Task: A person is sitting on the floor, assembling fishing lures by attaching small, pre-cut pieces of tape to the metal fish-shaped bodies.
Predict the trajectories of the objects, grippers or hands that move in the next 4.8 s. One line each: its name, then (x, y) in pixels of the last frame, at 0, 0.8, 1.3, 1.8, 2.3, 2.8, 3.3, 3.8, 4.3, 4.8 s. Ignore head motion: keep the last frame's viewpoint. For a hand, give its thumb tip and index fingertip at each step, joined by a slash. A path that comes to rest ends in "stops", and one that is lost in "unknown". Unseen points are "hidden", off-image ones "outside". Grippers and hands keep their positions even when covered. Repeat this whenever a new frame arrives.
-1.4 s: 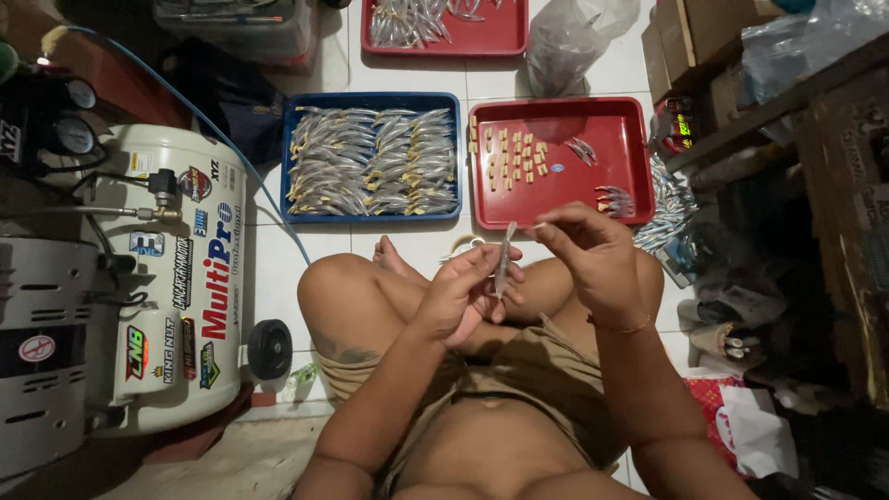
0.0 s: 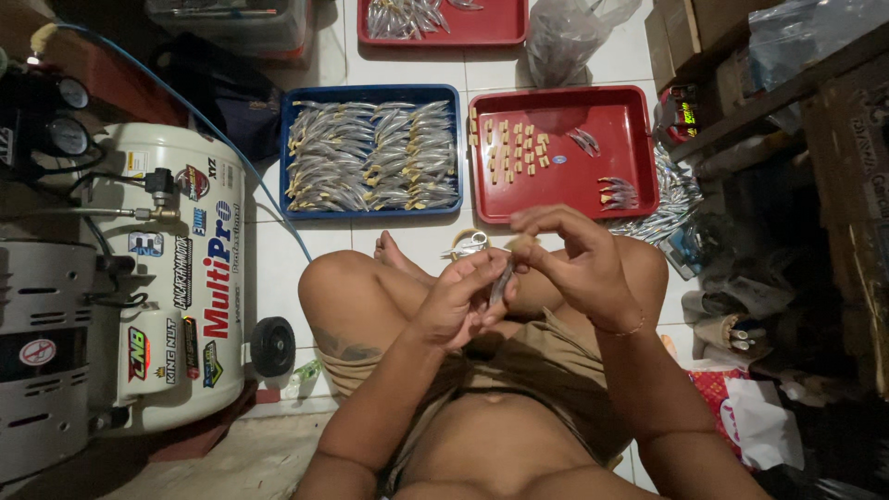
silver fish-shaped lure: (501, 281) (482, 246) (493, 246) (492, 246) (491, 250) (495, 246) (495, 247) (496, 249) (495, 249) (505, 252)
small piece of yellow masking tape: (521, 247) (501, 216) (507, 220) (516, 223) (516, 227) (516, 224) (519, 223) (521, 224) (526, 225) (531, 227)
left hand: (501, 268)/(515, 272) (494, 243)/(495, 235) (509, 250)/(505, 239) (516, 259)/(511, 247) (514, 259)/(508, 245) (511, 250)/(507, 235) (518, 251)/(507, 238) (513, 255)/(510, 243) (515, 259)/(508, 251) (519, 258)/(518, 250)
right hand: (513, 256)/(522, 246) (518, 240)/(509, 245) (522, 230)/(528, 242) (520, 242)/(548, 212) (554, 209)/(572, 188) (514, 242)/(546, 215) (527, 238)/(544, 233) (531, 239)/(560, 220) (514, 229)/(536, 213) (552, 208)/(556, 188)

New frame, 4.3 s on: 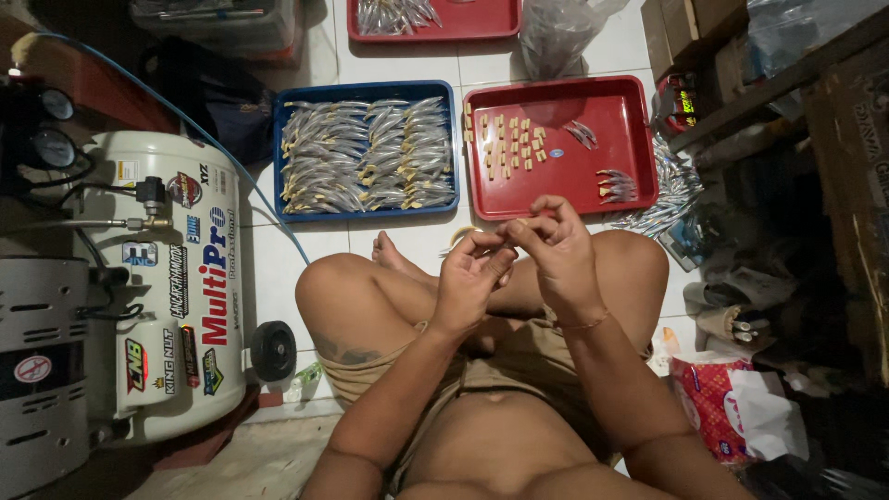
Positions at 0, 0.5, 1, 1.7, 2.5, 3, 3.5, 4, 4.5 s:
silver fish-shaped lure: (490, 251) (501, 255) (503, 271) (497, 271) (492, 261) (450, 206) (308, 154) hidden hidden
silver fish-shaped lure: (578, 136) (578, 136) (578, 136) (578, 136) (578, 136) (578, 136) (578, 136) (583, 121) (536, 156)
small piece of yellow masking tape: (521, 227) (526, 228) (512, 241) (520, 238) hidden hidden (289, 154) hidden hidden
left hand: (511, 260)/(504, 252) (515, 260)/(513, 252) (501, 251)/(514, 262) (499, 251)/(520, 264) (490, 241)/(500, 231) (449, 206)/(453, 200) (295, 150)/(295, 147) (291, 176)/(275, 158) (439, 199)/(450, 198)
right hand: (508, 231)/(531, 214) (547, 209)/(551, 187) (516, 241)/(549, 203) (523, 236)/(536, 197) (499, 276)/(509, 258) (513, 221)/(510, 203) (567, 153)/(575, 122) (571, 116)/(578, 111) (465, 209)/(465, 199)

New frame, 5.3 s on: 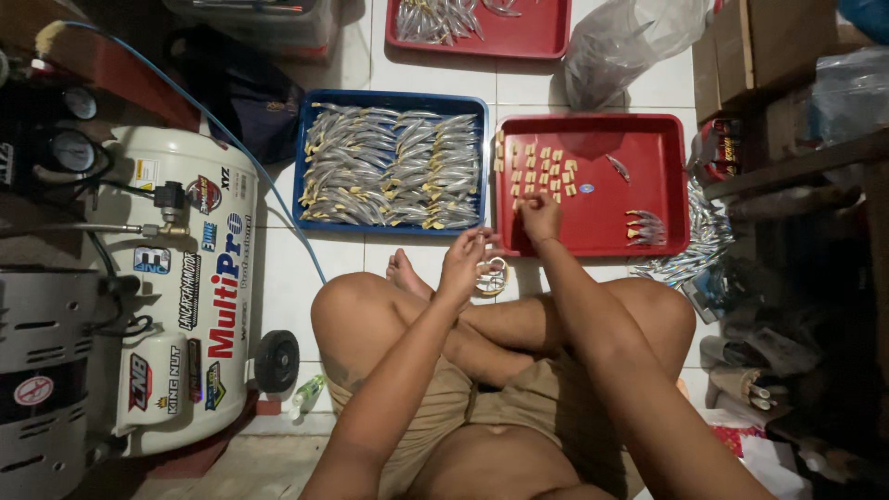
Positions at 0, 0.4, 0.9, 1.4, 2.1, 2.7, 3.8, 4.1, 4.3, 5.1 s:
silver fish-shaped lure: (482, 250) (480, 250) (525, 277) (541, 308) (543, 337) (538, 337) (537, 347) (516, 306) stops
small piece of yellow masking tape: (518, 204) (519, 195) (541, 232) (575, 288) (561, 308) (555, 308) (557, 309) (541, 272) (540, 274) (547, 280)
left hand: (486, 237)/(491, 229) (486, 236)/(490, 229) (524, 281)/(532, 268) (535, 307)/(551, 306) (543, 323)/(560, 338) (542, 322)/(560, 335) (544, 330)/(557, 345) (534, 311)/(538, 299) (533, 308)/(534, 292) (541, 313)/(539, 300)
right hand: (520, 202)/(520, 193) (523, 206)/(528, 188) (550, 293)/(556, 281) (576, 300)/(585, 273) (566, 320)/(572, 307) (560, 320)/(563, 309) (559, 334)/(572, 331) (571, 314)/(597, 287) (553, 311)/(552, 321) (565, 323)/(563, 333)

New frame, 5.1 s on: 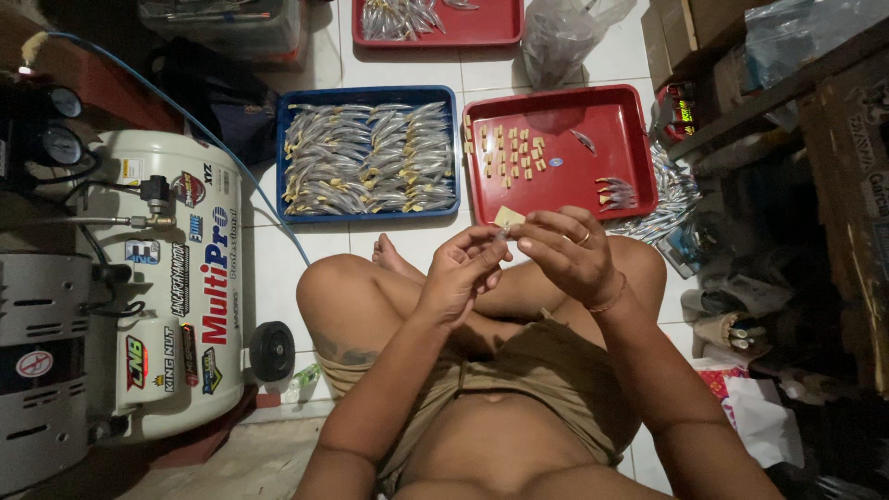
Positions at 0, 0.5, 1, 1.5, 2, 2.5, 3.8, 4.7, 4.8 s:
silver fish-shaped lure: (488, 244) (494, 247) (490, 247) (499, 253) (496, 250) (493, 251) (501, 252) (505, 266) (501, 268)
small piece of yellow masking tape: (508, 218) (511, 220) (512, 220) (521, 233) (516, 224) (516, 225) (521, 220) (515, 236) (517, 237)
left hand: (506, 249)/(505, 240) (516, 258)/(504, 243) (511, 255)/(508, 243) (521, 275)/(515, 261) (509, 257)/(507, 243) (518, 257)/(504, 242) (516, 254)/(513, 242) (501, 247)/(516, 260) (503, 248)/(520, 264)
right hand: (526, 250)/(520, 252) (525, 229)/(531, 233) (548, 221)/(582, 205) (523, 241)/(547, 211) (505, 245)/(547, 212) (523, 240)/(549, 229) (532, 239)/(559, 190) (521, 243)/(544, 199) (523, 246)/(545, 205)

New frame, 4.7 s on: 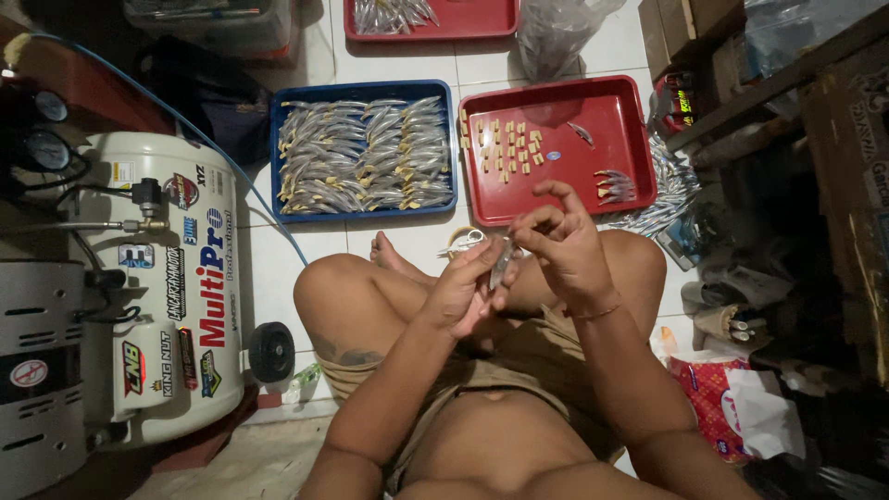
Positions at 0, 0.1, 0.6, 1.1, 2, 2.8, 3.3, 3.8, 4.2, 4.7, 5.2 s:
silver fish-shaped lure: (501, 264) (498, 266) (497, 263) (506, 266) (486, 226) (301, 180) hidden hidden hidden hidden hidden
silver fish-shaped lure: (581, 133) (581, 133) (581, 133) (581, 133) (581, 133) (581, 133) (515, 178) (456, 218) (459, 210) (459, 206) (483, 225)
small piece of yellow masking tape: (511, 233) (513, 234) (524, 229) (527, 230) hidden (283, 181) hidden hidden hidden hidden hidden
left hand: (497, 245)/(512, 258) (499, 246)/(517, 262) (498, 247)/(521, 261) (505, 251)/(525, 262) (482, 217)/(485, 210) (277, 173)/(280, 172) (361, 165)/(363, 141) (445, 187)/(462, 190) (443, 175)/(461, 175) (443, 176)/(461, 173) (475, 209)/(485, 217)
right hand: (517, 241)/(539, 196) (520, 243)/(541, 201) (525, 220)/(517, 182) (529, 225)/(531, 218) (500, 254)/(507, 217) (580, 147)/(591, 148) (546, 115)/(544, 107) (473, 147)/(470, 146) (461, 131)/(471, 117) (470, 141)/(466, 119) (479, 191)/(486, 185)

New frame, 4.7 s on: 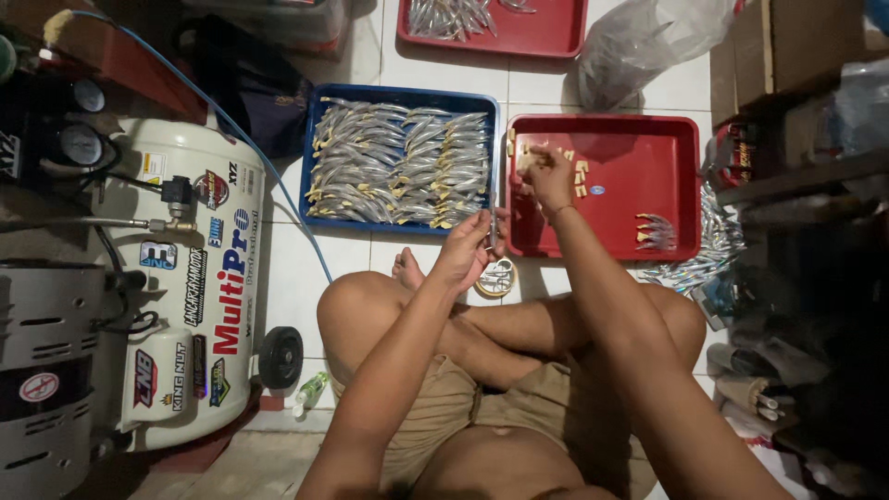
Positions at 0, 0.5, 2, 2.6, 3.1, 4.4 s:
silver fish-shaped lure: (493, 232) (517, 257) (528, 272) (537, 291) (536, 307) (523, 279)
small piece of yellow masking tape: (525, 164) hidden hidden (582, 308) (572, 314) (569, 287)
left hand: (493, 214)/(511, 213) (524, 258)/(532, 266) (543, 308)/(552, 296) (547, 318)/(566, 324) (555, 327)/(574, 337) (559, 318)/(555, 305)
right hand: (522, 175)/(521, 151) (534, 245)/(542, 239) (574, 318)/(591, 312) (584, 316)/(591, 305) (572, 323)/(577, 314) (590, 330)/(580, 337)

